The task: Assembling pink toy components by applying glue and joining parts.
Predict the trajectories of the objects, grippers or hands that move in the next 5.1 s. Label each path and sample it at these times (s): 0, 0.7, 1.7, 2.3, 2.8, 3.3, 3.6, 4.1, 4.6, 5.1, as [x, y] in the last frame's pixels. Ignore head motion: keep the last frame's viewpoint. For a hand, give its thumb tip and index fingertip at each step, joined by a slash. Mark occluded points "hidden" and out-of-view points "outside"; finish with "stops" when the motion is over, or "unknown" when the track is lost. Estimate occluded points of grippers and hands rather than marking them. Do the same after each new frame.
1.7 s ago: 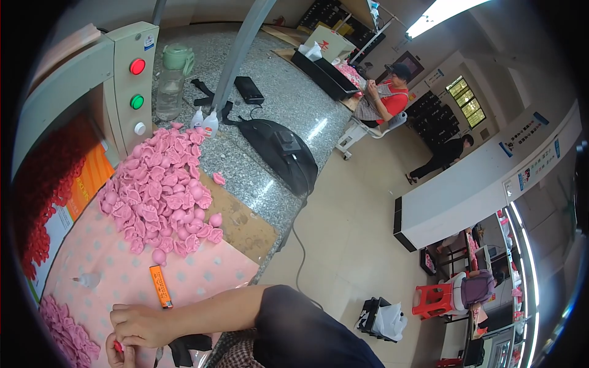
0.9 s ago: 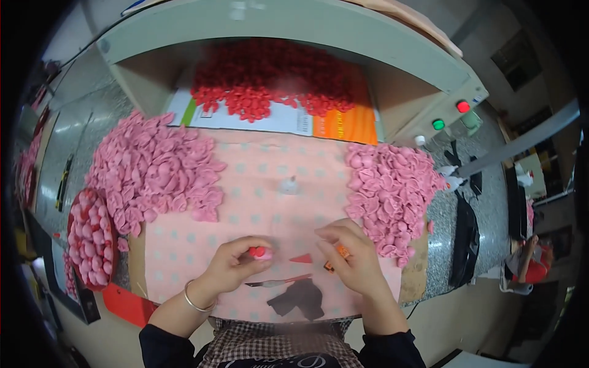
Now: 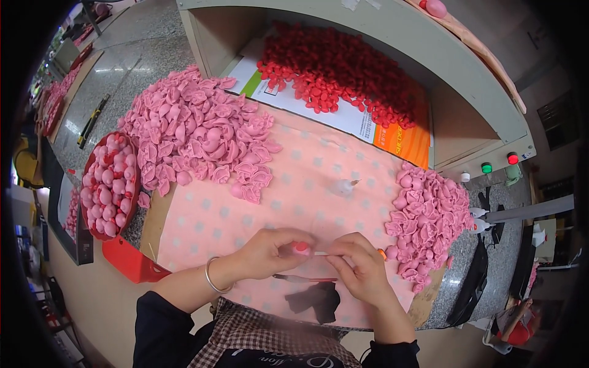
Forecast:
pink round toy with red base: [301, 248] [294, 254] [293, 254] [286, 248] [285, 253] [294, 259] [290, 257] [286, 256] [221, 287] [57, 245]
red triangular scraper: [320, 253] hidden hidden [324, 263] stops
left hand: [299, 259]/[312, 243] [294, 265]/[304, 248] [294, 266]/[303, 249] [290, 262]/[299, 244] [280, 260]/[292, 240] [283, 256]/[304, 241] [276, 242]/[307, 241] [270, 245]/[298, 242] [213, 282]/[232, 271] [60, 248]/[54, 233]
right hand: [333, 258]/[331, 252] [318, 267]/[307, 261] [322, 259]/[311, 257] [325, 272]/[325, 267] [311, 279]/[318, 256] [293, 271]/[303, 246] [286, 273]/[296, 245] [288, 270]/[294, 243] [239, 305]/[237, 283] [199, 343]/[191, 326]

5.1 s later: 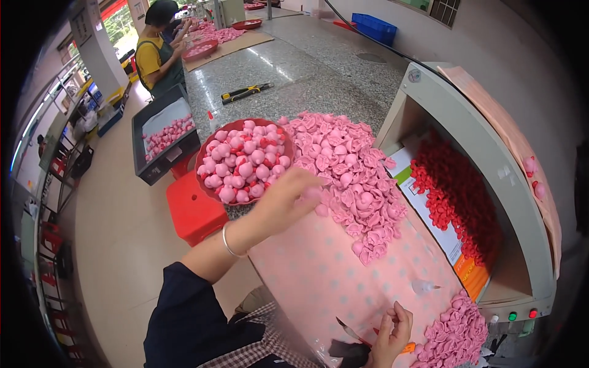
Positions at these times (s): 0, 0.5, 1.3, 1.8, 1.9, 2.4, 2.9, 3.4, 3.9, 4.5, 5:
pink toy half shell: hidden hidden [436, 253] [453, 281] [455, 278] [448, 267] [442, 282] [436, 287] [436, 287] [463, 303] [462, 286]
small red toy part: hidden hidden hidden hidden hidden [503, 242] [457, 297] [438, 292] [439, 291] [464, 307] [461, 291]
left hand: [317, 200]/[323, 186] [311, 180]/[313, 173] [435, 261]/[439, 252] [452, 281]/[456, 278] [453, 278]/[457, 274] [442, 266]/[451, 260] [436, 286]/[444, 277] [433, 295]/[439, 284] [435, 294]/[442, 285] [459, 310]/[463, 305] [462, 286]/[465, 287]
right hand: [388, 318]/[398, 305] [391, 306]/[395, 296] [454, 302]/[458, 294] [500, 252]/[502, 248] [498, 241]/[501, 237] [501, 239]/[504, 236] [462, 297]/[462, 293] [444, 291]/[440, 294] [445, 291]/[443, 290] [460, 314]/[469, 297] [475, 303]/[487, 289]

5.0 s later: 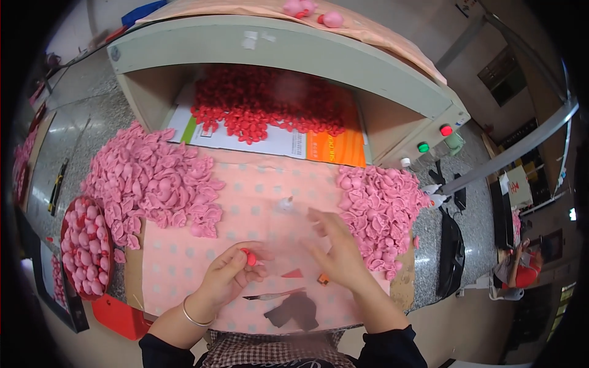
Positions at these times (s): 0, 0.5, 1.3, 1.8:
pink toy half shell: [246, 252] [214, 258] [208, 269] hidden
small red toy part: [251, 259] [210, 267] [204, 277] hidden
small white glue bottle: [284, 205] [313, 211] [312, 275] [307, 277]
left hand: [241, 255]/[258, 245] [194, 257]/[216, 242] [189, 266]/[213, 256] unknown
right hand: [303, 246]/[309, 212] [272, 222]/[277, 199] [242, 294]/[248, 281] [233, 295]/[243, 278]

